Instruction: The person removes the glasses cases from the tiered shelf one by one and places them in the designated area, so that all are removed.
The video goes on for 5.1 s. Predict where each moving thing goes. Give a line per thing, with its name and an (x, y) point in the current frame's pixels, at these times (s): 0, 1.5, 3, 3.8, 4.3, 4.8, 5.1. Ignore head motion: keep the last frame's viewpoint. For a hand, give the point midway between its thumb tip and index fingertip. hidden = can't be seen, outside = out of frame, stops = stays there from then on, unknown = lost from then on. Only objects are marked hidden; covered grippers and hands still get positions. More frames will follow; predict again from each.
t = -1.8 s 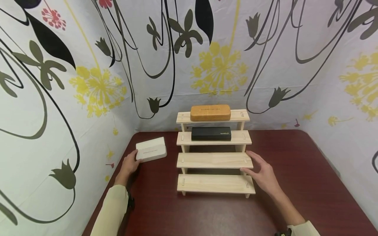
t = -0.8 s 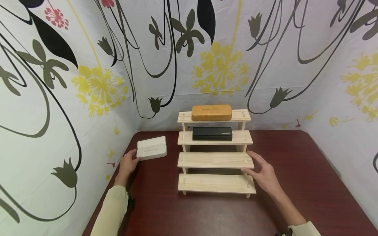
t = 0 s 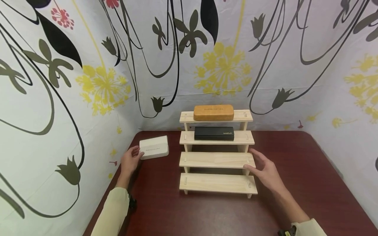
left hand: (144, 149) (164, 134) (194, 131) (201, 130) (203, 131) stops
right hand: (250, 157) (253, 142) (248, 137) stops

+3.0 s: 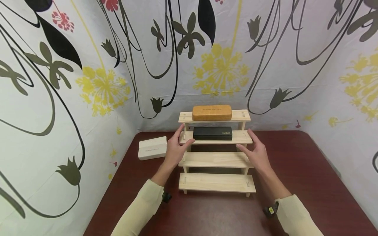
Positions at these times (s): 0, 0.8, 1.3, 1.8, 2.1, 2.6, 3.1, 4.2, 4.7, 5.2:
black glasses case: (213, 133) (213, 133) (213, 133) (213, 133) (213, 134) (214, 134) (214, 134) (215, 136) (211, 135) (203, 134)
left hand: (192, 131) (200, 130) (202, 131) (201, 131) (202, 132) (203, 134) (204, 135) (205, 136) (200, 136) (191, 136)

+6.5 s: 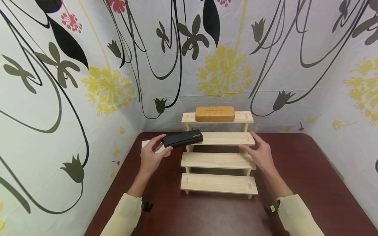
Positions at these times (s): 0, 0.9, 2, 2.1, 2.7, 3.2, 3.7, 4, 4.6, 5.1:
black glasses case: (182, 139) (168, 140) (158, 149) (158, 150) (158, 156) (158, 160) (157, 161) stops
left hand: (171, 142) (157, 143) (149, 152) (149, 153) (149, 159) (150, 161) stops

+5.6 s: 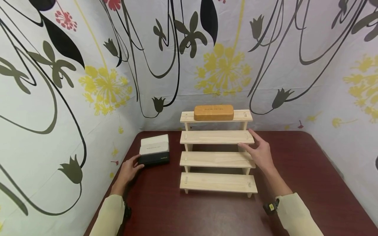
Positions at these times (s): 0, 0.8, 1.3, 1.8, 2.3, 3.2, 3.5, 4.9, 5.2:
left hand: (145, 160) (144, 156) (143, 153) (143, 148) (148, 143) (159, 137) (164, 134) (180, 124) (182, 121)

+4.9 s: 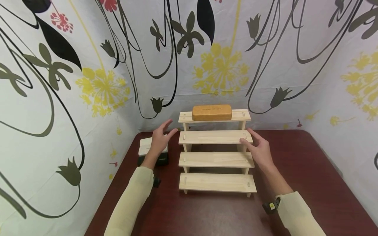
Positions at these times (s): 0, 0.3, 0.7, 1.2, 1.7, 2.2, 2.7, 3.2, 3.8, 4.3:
left hand: (178, 124) (181, 121) (184, 118) (191, 113) (198, 112) (203, 112) (202, 111) (202, 112) stops
right hand: (248, 133) (249, 131) (249, 129) (250, 123) (248, 118) (246, 115) stops

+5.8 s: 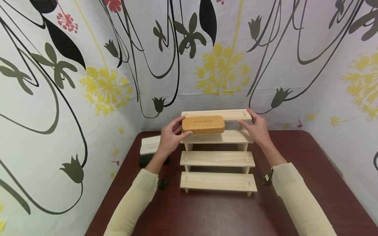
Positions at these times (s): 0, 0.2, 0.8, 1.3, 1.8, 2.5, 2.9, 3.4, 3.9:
orange-brown glasses case: (203, 125) (199, 127) (189, 134) (180, 140) (173, 145) (163, 150) (159, 154) (155, 158) (154, 164)
left hand: (192, 125) (188, 127) (178, 134) (169, 141) (162, 146) (153, 153) (149, 156) (145, 159) (145, 164)

